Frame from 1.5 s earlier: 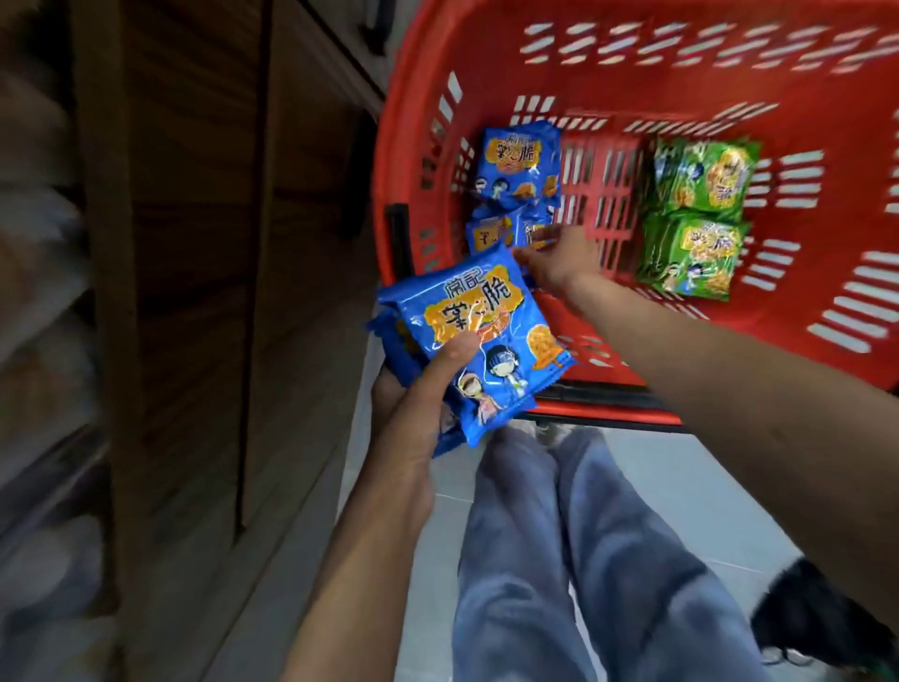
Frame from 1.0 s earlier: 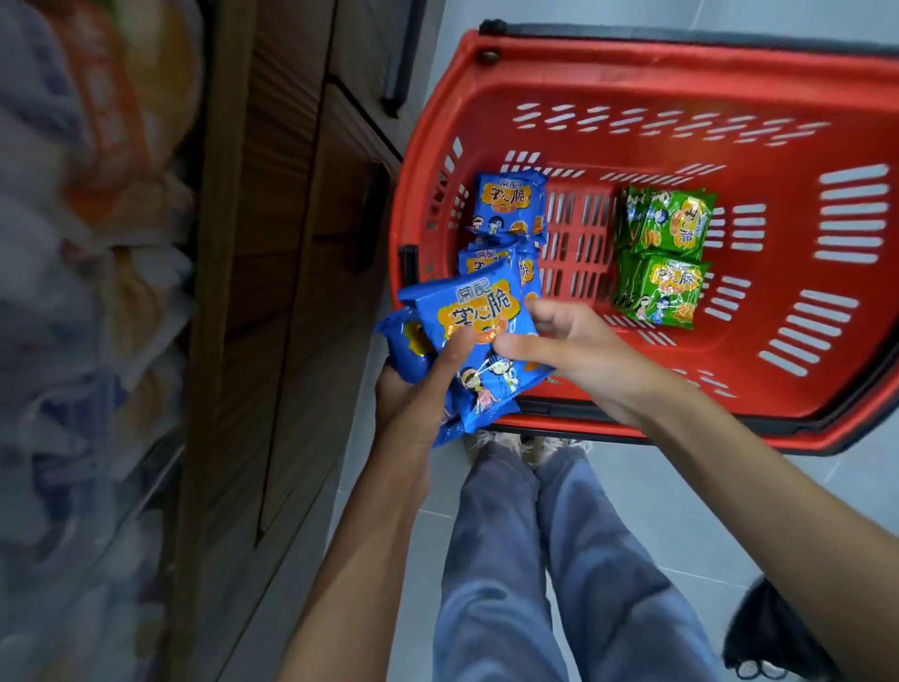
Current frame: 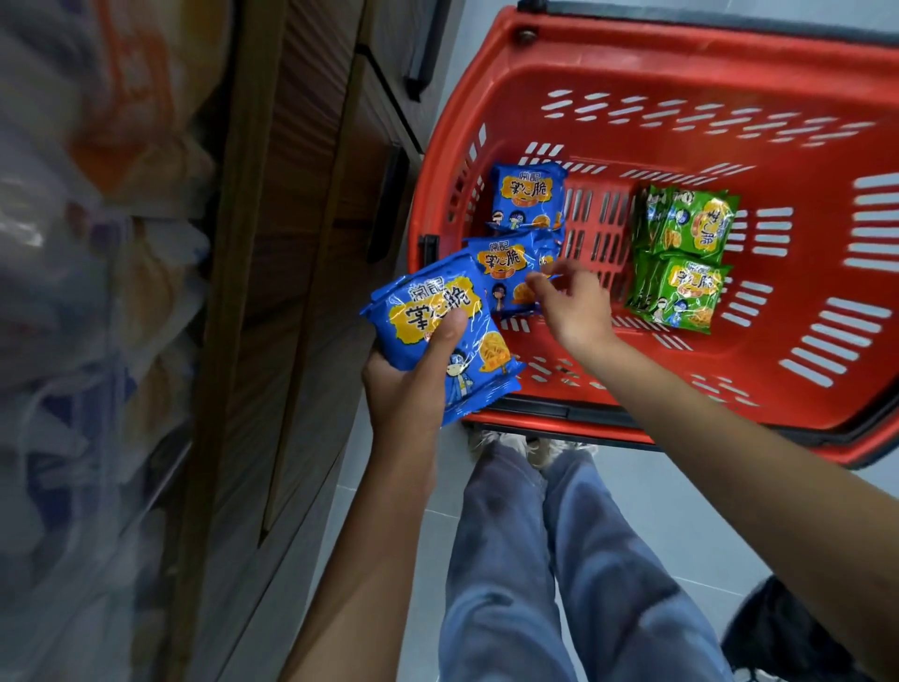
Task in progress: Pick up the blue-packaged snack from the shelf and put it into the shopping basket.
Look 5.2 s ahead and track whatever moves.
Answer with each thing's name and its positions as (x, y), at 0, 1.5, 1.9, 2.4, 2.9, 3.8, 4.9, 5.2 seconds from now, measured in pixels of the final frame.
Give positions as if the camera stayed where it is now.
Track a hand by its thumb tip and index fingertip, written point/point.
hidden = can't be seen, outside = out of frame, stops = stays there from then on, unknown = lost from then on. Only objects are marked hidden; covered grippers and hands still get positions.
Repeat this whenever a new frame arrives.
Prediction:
blue snack packet: (444, 335) (523, 174) (523, 174) hidden hidden hidden hidden hidden
blue snack packet: hidden (465, 308) (510, 238) (507, 186) (521, 198) (521, 198) hidden hidden
left hand: (462, 313)/(434, 305) (442, 285)/(454, 290) (453, 255)/(425, 216) (483, 308)/(453, 235) (474, 320)/(462, 267) unknown
right hand: (530, 268)/(542, 271) (511, 219)/(491, 245) (522, 231)/(538, 222) (502, 194)/(530, 187) (576, 307)/(591, 237) unknown

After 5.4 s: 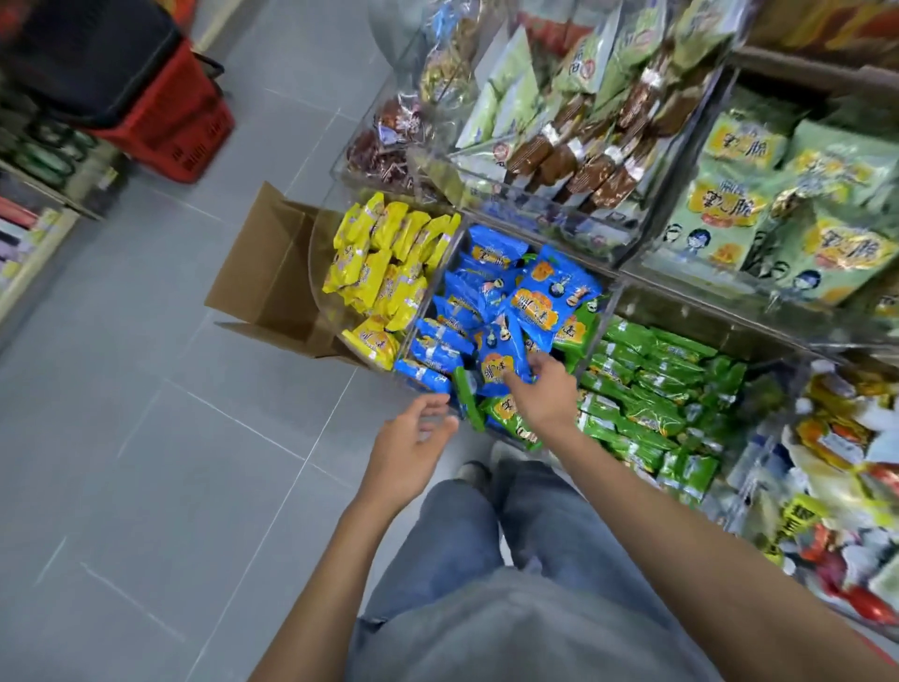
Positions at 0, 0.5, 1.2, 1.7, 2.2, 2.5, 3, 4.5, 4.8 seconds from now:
blue snack packet: (501, 354) (522, 328) (462, 311) (462, 303) (444, 288) hidden hidden hidden hidden
blue snack packet: (549, 297) (549, 297) (541, 299) (559, 309) (503, 293) (458, 307) (422, 306) (455, 357) (491, 442)
blue snack packet: hidden hidden hidden (521, 273) (521, 273) (521, 273) (507, 297) (599, 429) (563, 599)
left hand: (452, 418)/(452, 400) (512, 340)/(500, 323) (457, 316)/(453, 306) (458, 310)/(457, 303) (434, 257)/(472, 266) (469, 280)/(463, 280) (428, 280)/(419, 279) (477, 346)/(470, 330) (515, 454)/(516, 429)
right hand: (505, 367)/(524, 365) (534, 294)/(528, 302) (523, 311)/(573, 252) (540, 305)/(596, 295) (524, 274)/(551, 296) (481, 291)/(493, 306) (494, 300)/(540, 290) (611, 415)/(601, 400) (582, 592)/(586, 580)

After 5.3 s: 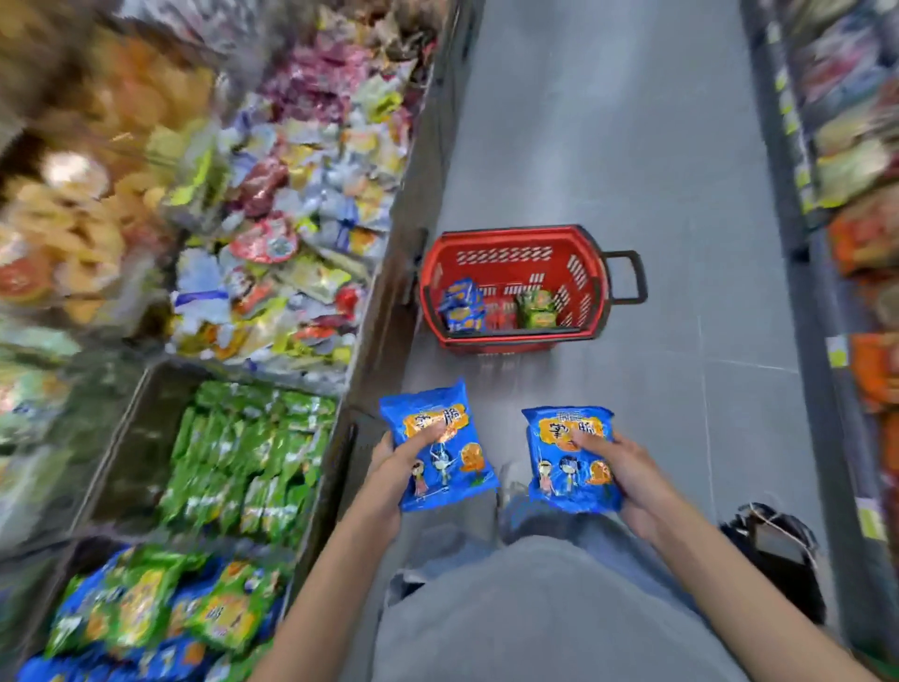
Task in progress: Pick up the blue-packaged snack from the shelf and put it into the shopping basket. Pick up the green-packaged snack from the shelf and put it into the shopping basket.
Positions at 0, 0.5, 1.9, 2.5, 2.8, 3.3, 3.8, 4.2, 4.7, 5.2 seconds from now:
blue snack packet: hidden hidden hidden (465, 310) (463, 311) (470, 312) (502, 321) (498, 331) (500, 321) (500, 321)
blue snack packet: (438, 446) (454, 327) (472, 303) (493, 300) (500, 329) (494, 320) hidden hidden hidden hidden
blue snack packet: (572, 457) (558, 304) (495, 325) hidden hidden hidden hidden hidden hidden hidden
left hand: (448, 429)/(440, 426) (462, 309)/(456, 319) (479, 292)/(469, 299) (462, 297)/(459, 300) (457, 299)/(455, 302) (464, 303)/(468, 303) (486, 320)/(480, 328) (488, 321)/(480, 332) (478, 303)/(468, 306) (457, 263)/(447, 262)
right hand: (566, 438)/(563, 435) (551, 287)/(552, 288) (493, 318)/(502, 326) (500, 300)/(492, 302) (502, 330)/(503, 330) (497, 316)/(498, 321) (503, 318)/(504, 319) (496, 333)/(510, 330) (502, 299)/(508, 291) (517, 242)/(510, 223)

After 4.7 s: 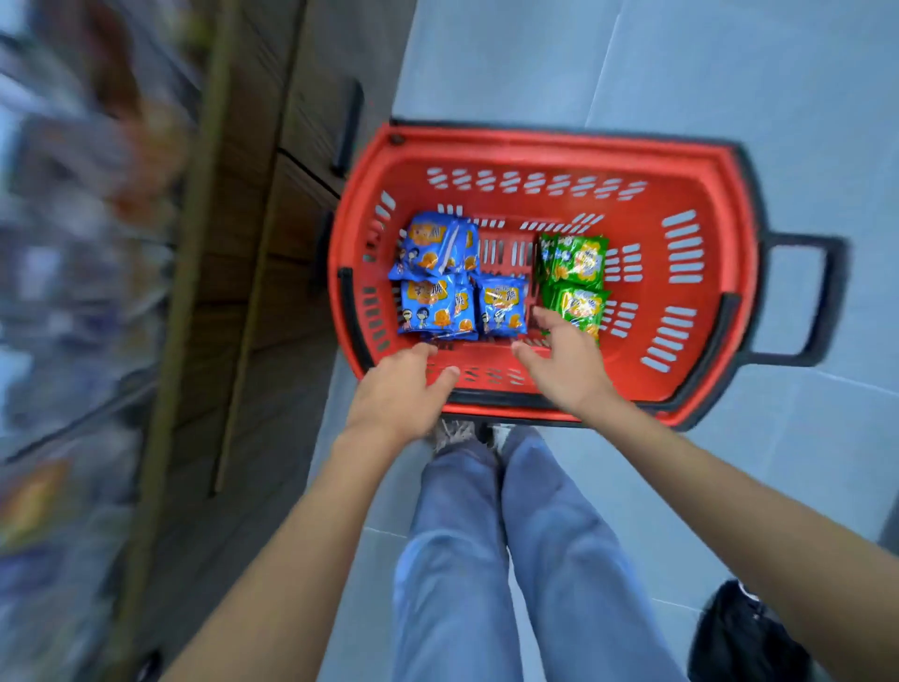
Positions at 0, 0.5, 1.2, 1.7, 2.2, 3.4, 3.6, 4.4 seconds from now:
left hand: (454, 363)/(435, 344) outside outside outside outside outside outside outside

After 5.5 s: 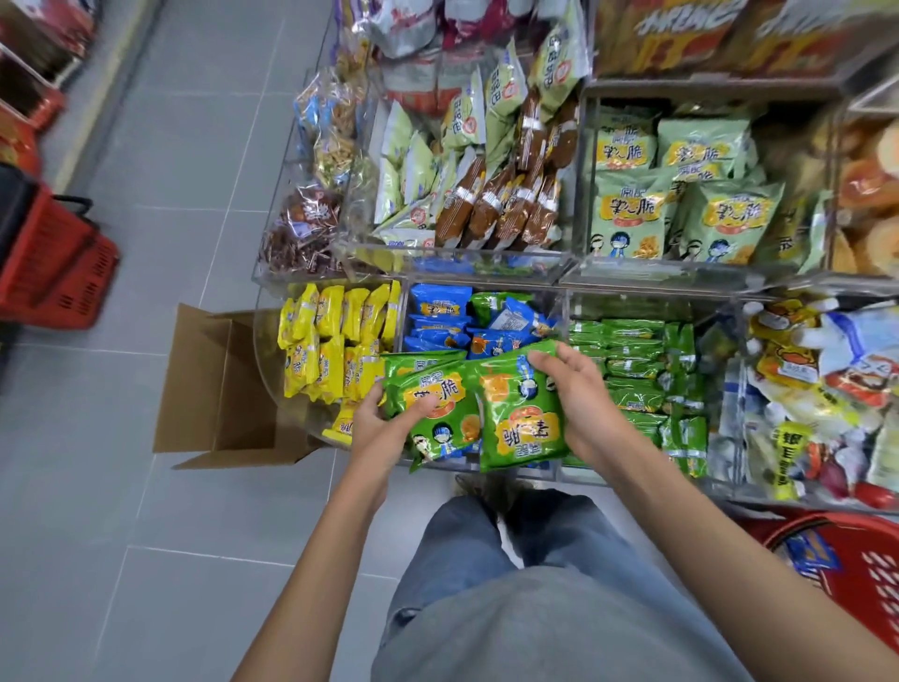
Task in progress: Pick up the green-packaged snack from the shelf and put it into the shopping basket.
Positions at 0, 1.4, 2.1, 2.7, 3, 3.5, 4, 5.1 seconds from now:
green snack packet: (518, 406) (449, 415) (471, 416) outside outside outside outside outside
green snack packet: hidden (541, 378) (601, 467) outside outside outside outside outside
left hand: (440, 391)/(394, 373) (459, 407)/(436, 405) (484, 414)/(464, 398) outside/(728, 649) outside outside outside outside/(836, 621)
right hand: (521, 353)/(519, 343) (537, 397)/(536, 350) (631, 418)/(588, 452) outside outside outside outside outside/(859, 681)

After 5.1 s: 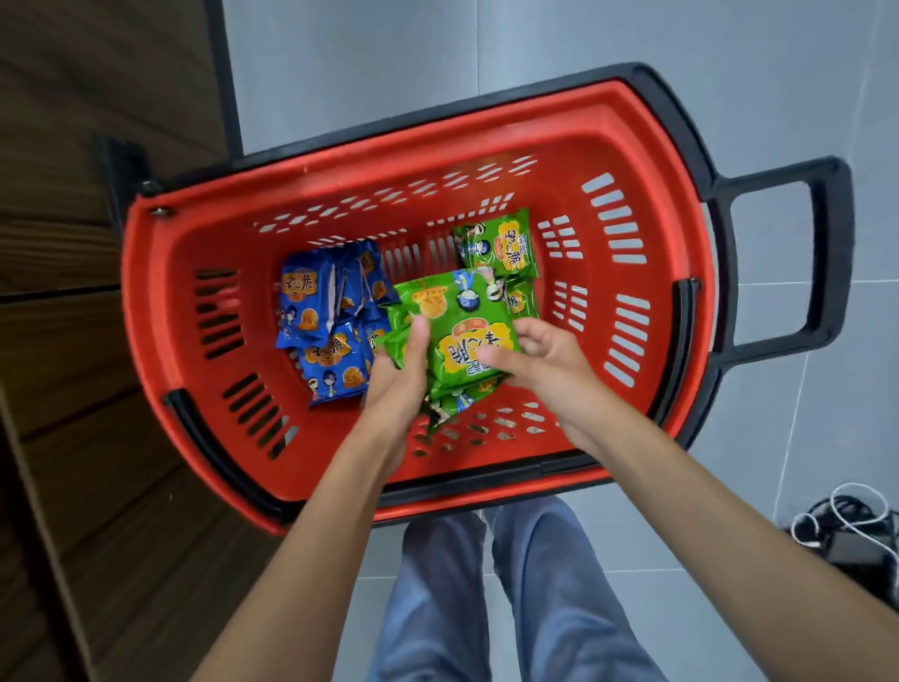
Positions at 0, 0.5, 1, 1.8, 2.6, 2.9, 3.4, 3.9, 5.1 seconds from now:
green snack packet: hidden hidden hidden (416, 325) (514, 332) (516, 338) (536, 330) (518, 334) (523, 348)
green snack packet: hidden (396, 339) (414, 344) (522, 248) (529, 251) (529, 251) (529, 251) (530, 252) (512, 238)
green snack packet: (457, 329) (513, 249) (507, 253) hidden hidden hidden hidden hidden hidden
green snack packet: (518, 298) (518, 298) (518, 298) (518, 298) (466, 324) (474, 316) (489, 314) hidden hidden
left hand: (431, 303)/(403, 319) (395, 315)/(346, 332) (409, 310)/(400, 323) (419, 335)/(384, 321) (446, 326)/(444, 315) (475, 322)/(469, 322) (500, 305)/(484, 306) (529, 322)/(468, 311) (534, 341)/(486, 321)
right hand: (473, 353)/(486, 329) (534, 269)/(549, 251) (417, 334)/(424, 324) (541, 247)/(566, 229) (511, 330)/(533, 322) (514, 339)/(530, 332) (543, 325)/(546, 317) (536, 270)/(573, 236) (486, 273)/(541, 226)

